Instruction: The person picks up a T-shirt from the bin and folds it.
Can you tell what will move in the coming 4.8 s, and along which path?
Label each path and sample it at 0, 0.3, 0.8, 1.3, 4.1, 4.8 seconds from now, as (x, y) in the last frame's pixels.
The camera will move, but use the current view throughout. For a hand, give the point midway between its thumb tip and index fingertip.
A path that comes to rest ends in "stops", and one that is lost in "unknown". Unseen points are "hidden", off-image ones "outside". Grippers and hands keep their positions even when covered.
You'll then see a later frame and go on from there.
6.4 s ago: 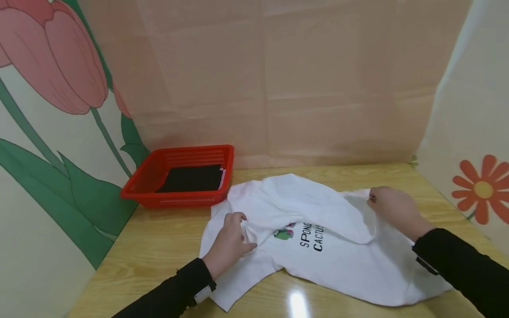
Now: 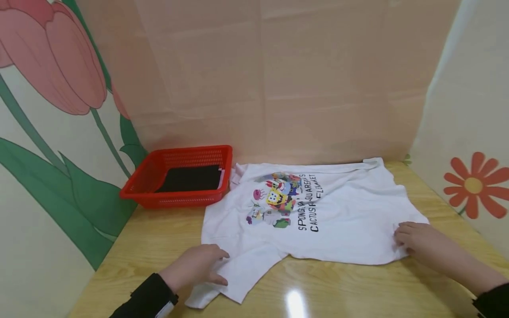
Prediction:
white SpongeBob print T-shirt: (312, 214) (311, 214) (312, 214) (312, 215) (326, 245) (325, 239)
left hand: (242, 271) (242, 285) (255, 255) (268, 310) (263, 245) (264, 219)
right hand: (415, 247) (435, 256) (436, 261) (439, 262) (480, 220) (424, 227)

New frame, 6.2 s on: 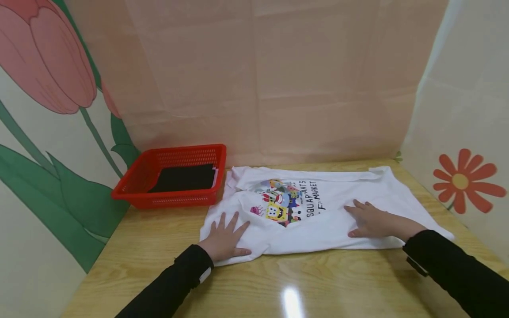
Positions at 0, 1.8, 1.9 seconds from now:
right hand: (358, 221) (382, 181) (385, 180)

